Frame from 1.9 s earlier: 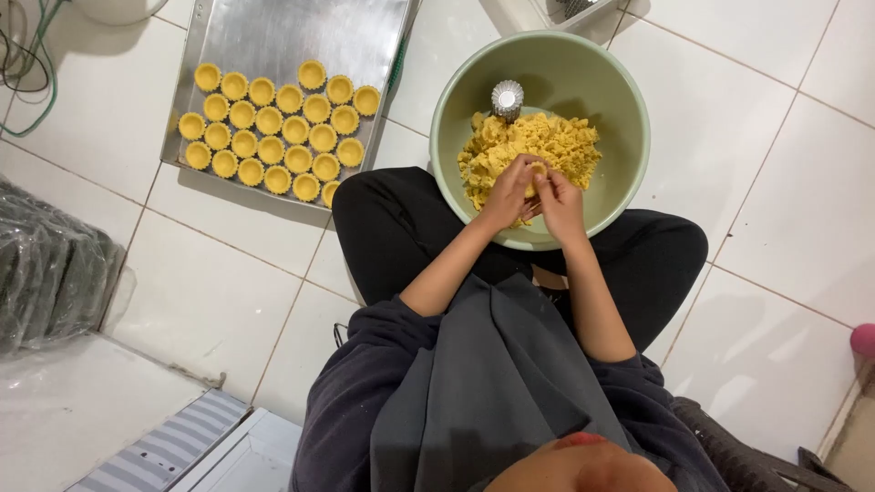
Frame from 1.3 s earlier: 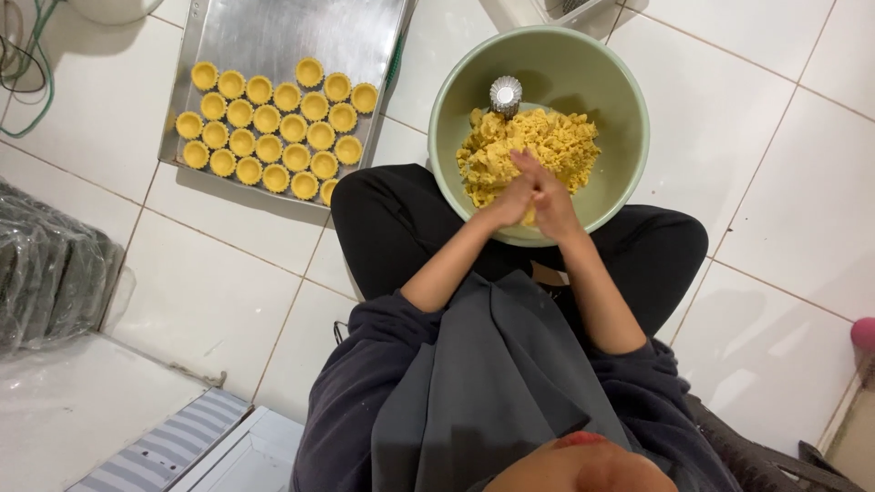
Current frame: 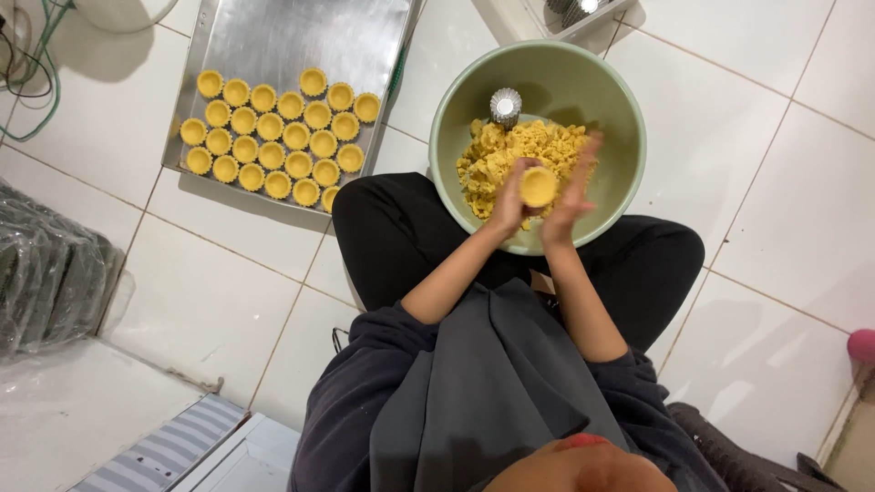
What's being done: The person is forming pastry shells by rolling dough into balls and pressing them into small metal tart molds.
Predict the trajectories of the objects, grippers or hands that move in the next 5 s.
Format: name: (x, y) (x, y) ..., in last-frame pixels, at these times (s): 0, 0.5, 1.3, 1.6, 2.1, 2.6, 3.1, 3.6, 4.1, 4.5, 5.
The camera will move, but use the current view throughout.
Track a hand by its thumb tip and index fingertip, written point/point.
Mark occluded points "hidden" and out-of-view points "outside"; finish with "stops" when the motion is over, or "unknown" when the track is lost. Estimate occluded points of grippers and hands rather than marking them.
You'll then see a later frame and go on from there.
dough-lined fluted tart mold: (537, 187) (521, 189) (535, 192) (535, 195) (516, 185) (525, 176) (532, 172) (513, 177) (307, 70) (277, 71) hidden
left hand: (516, 161)/(539, 165) (506, 169)/(522, 168) (518, 160)/(533, 164) (523, 170)/(536, 172) (497, 165)/(520, 166) (498, 154)/(527, 162) (527, 166)/(537, 154) (526, 185)/(521, 154) (329, 78)/(299, 51) (289, 77)/(281, 63) (316, 68)/(299, 44)
right hand: (597, 210)/(598, 135) (566, 211)/(538, 139) (592, 208)/(582, 133) (599, 207)/(555, 132) (594, 206)/(571, 133) (555, 166)/(547, 145) (539, 173)/(540, 159) (526, 169)/(528, 162) (468, 155)/(464, 145) (501, 166)/(495, 164) (506, 162)/(499, 162)

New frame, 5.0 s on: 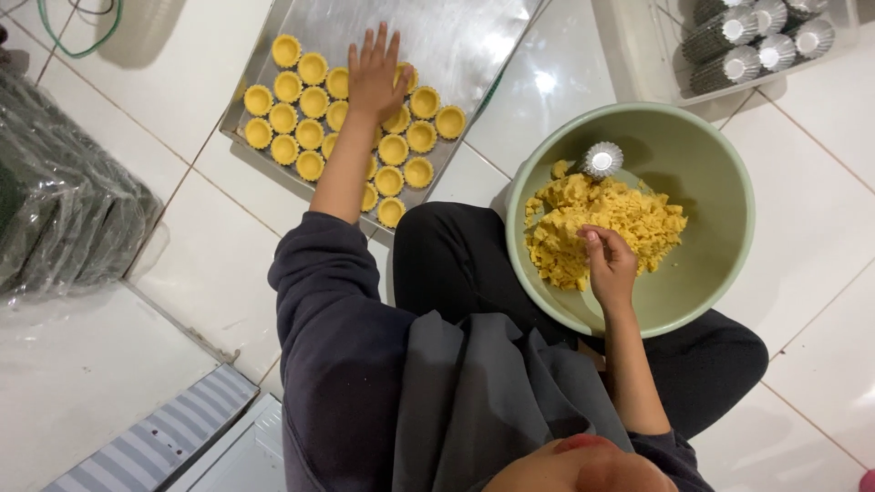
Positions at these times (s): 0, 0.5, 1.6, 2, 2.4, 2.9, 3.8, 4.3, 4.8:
single fluted metal tart mold: (604, 159) (603, 161) (590, 214) (597, 220) (601, 227) (599, 226) (605, 234) (596, 229) (596, 229)
ball of yellow dough: hidden hidden hidden hidden hidden hidden (580, 302) (656, 253) (594, 188)
left hand: (409, 65)/(396, 30) (426, 74)/(395, 29) (594, 210)/(593, 196) (598, 218)/(598, 204) (601, 223)/(602, 212) (598, 221)/(606, 206) (606, 211)/(601, 202) (683, 223)/(671, 234) (630, 164)/(609, 200)
right hand: (592, 235)/(583, 229) (600, 176)/(620, 156) (598, 277)/(616, 256) (571, 298)/(609, 284) (534, 271)/(585, 269) (551, 275)/(574, 269) (567, 305)/(576, 310) (671, 245)/(674, 241) (636, 280)/(639, 271)

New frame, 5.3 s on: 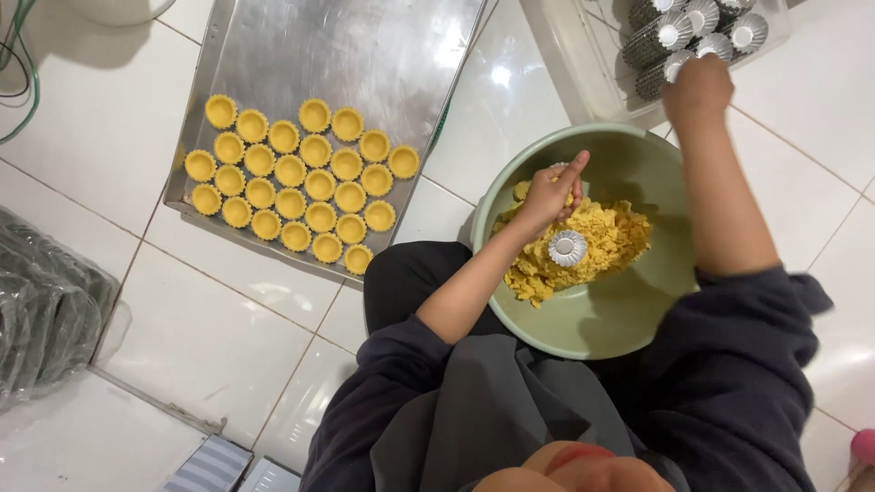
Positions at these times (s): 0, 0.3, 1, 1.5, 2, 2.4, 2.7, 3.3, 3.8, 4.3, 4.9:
ball of yellow dough: (562, 189) (566, 184) (573, 185) (578, 187) (570, 190) hidden hidden hidden (541, 192) (536, 170) (533, 173)
stack of metal tart molds: (659, 77) (659, 77) (659, 77) (659, 77) (659, 77) (659, 77) (659, 77) (659, 77) (659, 77) (659, 77) (642, 85)
left hand: (586, 155)/(576, 195) (586, 150)/(579, 190) (604, 161)/(591, 200) (609, 168)/(593, 206) (576, 151)/(582, 199) (612, 230)/(621, 211) (569, 236)/(606, 232) (583, 276)/(605, 262) (551, 148)/(552, 184) (533, 126)/(537, 172) (526, 124)/(538, 171)
right hand: (660, 83)/(690, 77) (656, 77)/(651, 79) (667, 95)/(637, 96) (665, 86)/(638, 94) (649, 106)/(643, 87) (593, 278)/(611, 224) (597, 311)/(623, 261) (596, 293)/(617, 261) (702, 92)/(709, 73) (636, 70)/(718, 33) (625, 72)/(663, 64)

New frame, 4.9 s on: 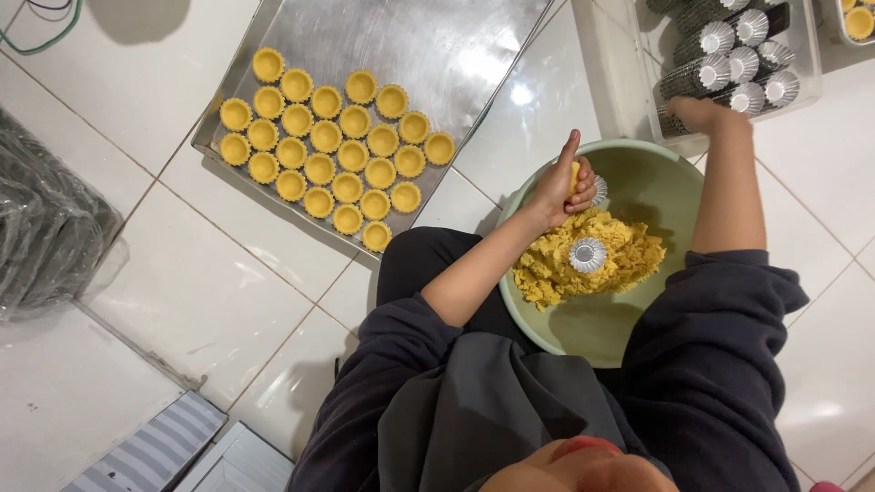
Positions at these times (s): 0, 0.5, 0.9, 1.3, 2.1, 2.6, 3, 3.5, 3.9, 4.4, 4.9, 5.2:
stack of metal tart molds: (681, 119) (681, 119) (680, 118) (710, 96) (643, 191) (626, 194) stops
stack of metal tart molds: (744, 100) (744, 100) (744, 100) (744, 100) (744, 100) (744, 100) (744, 100) (744, 100) (744, 100) (725, 95) (734, 93) (743, 92)
right hand: (668, 104)/(701, 104) (657, 120)/(655, 123) (660, 119)/(663, 116) (722, 98)/(688, 82) (644, 188)/(644, 184) (629, 192)/(648, 185) (627, 190)/(648, 182) (751, 106)/(757, 118) (714, 96)/(792, 78) (687, 106)/(742, 102) (707, 106)/(740, 97) (710, 98)/(755, 92)

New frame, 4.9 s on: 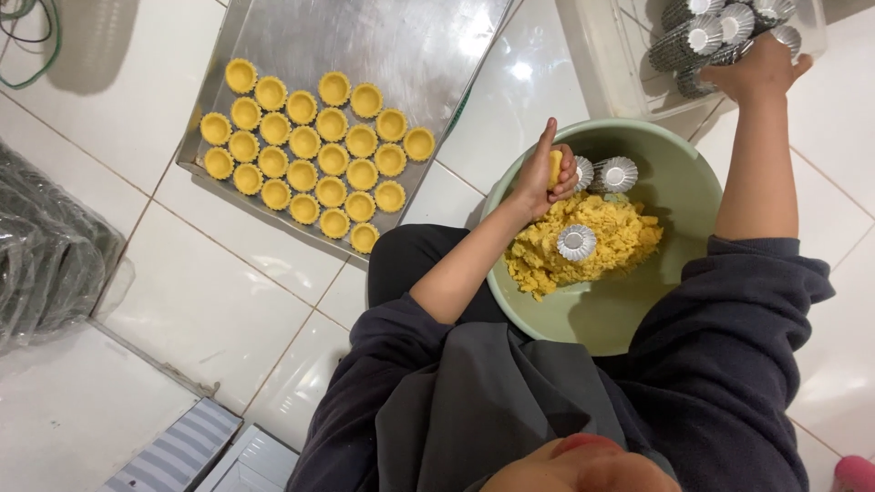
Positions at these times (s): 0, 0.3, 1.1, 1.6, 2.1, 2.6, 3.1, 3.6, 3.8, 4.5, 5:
ball of yellow dough: (555, 167) (553, 168) (541, 164) (540, 165) (539, 160) (537, 150) (538, 163) (538, 202) (573, 268) hidden hidden
stack of metal tart molds: (727, 59) (736, 57) (614, 171) (580, 171) stops
stack of metal tart molds: (692, 82) (692, 82) (692, 82) (692, 82) (692, 82) (690, 76) (704, 119) (629, 196) (641, 225) (646, 201) (651, 200)
left hand: (554, 119)/(561, 167) (552, 122)/(562, 171) (527, 119)/(550, 162) (525, 117)/(550, 160) (530, 112)/(546, 160) (529, 105)/(545, 155) (537, 117)/(548, 163) (535, 165)/(555, 194) (568, 226)/(588, 225) (544, 226)/(556, 239) (582, 184)/(562, 171)
right hand: (701, 75)/(737, 62) (702, 67)/(752, 55) (597, 206)/(605, 162) (563, 200)/(578, 154) (678, 95)/(724, 77) (663, 89)/(716, 75) (667, 142)/(707, 102) (601, 211)/(653, 161) (589, 285)/(597, 245) (661, 202)/(666, 207) (658, 204)/(670, 204)

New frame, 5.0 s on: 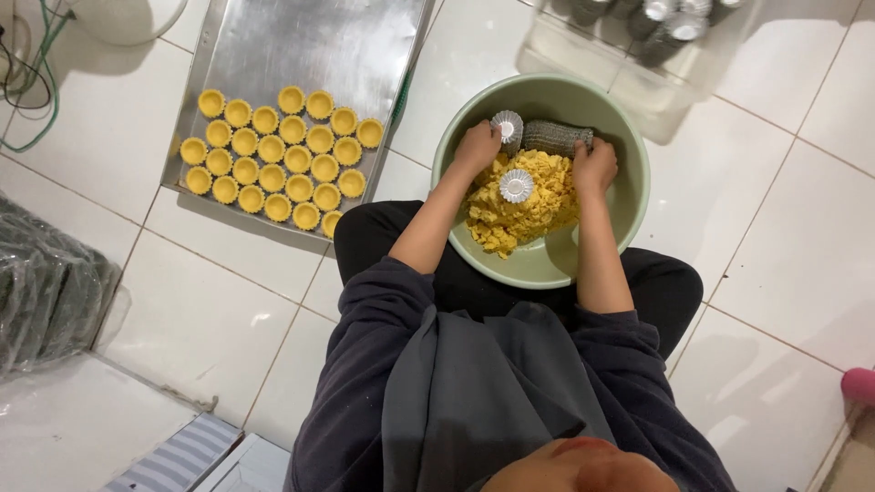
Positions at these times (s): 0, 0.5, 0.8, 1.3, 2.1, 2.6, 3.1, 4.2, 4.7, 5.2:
single fluted metal tart mold: (515, 186) (515, 186) (515, 186) (515, 186) (515, 186) (522, 191) (527, 234) (535, 225) stops
ball of yellow dough: hidden hidden hidden hidden hidden (583, 232) (532, 234) (536, 223) stops
stack of metal tart molds: (576, 141) (570, 134) (564, 124) (542, 115) (551, 127) stops
left hand: (505, 129)/(491, 128) (500, 129)/(493, 132) (499, 131)/(496, 138) (505, 125)/(499, 133) (530, 119)/(515, 123) (517, 186)/(512, 175) (523, 212)/(533, 210) (533, 220)/(539, 204) stops
right hand: (581, 141)/(594, 142) (580, 129)/(580, 134) (560, 132)/(587, 122) (537, 116)/(553, 107) (566, 125)/(574, 109) (603, 200)/(583, 224) (522, 242)/(548, 202) (542, 222)/(535, 217) (544, 222)/(537, 216) (545, 222)/(540, 211)

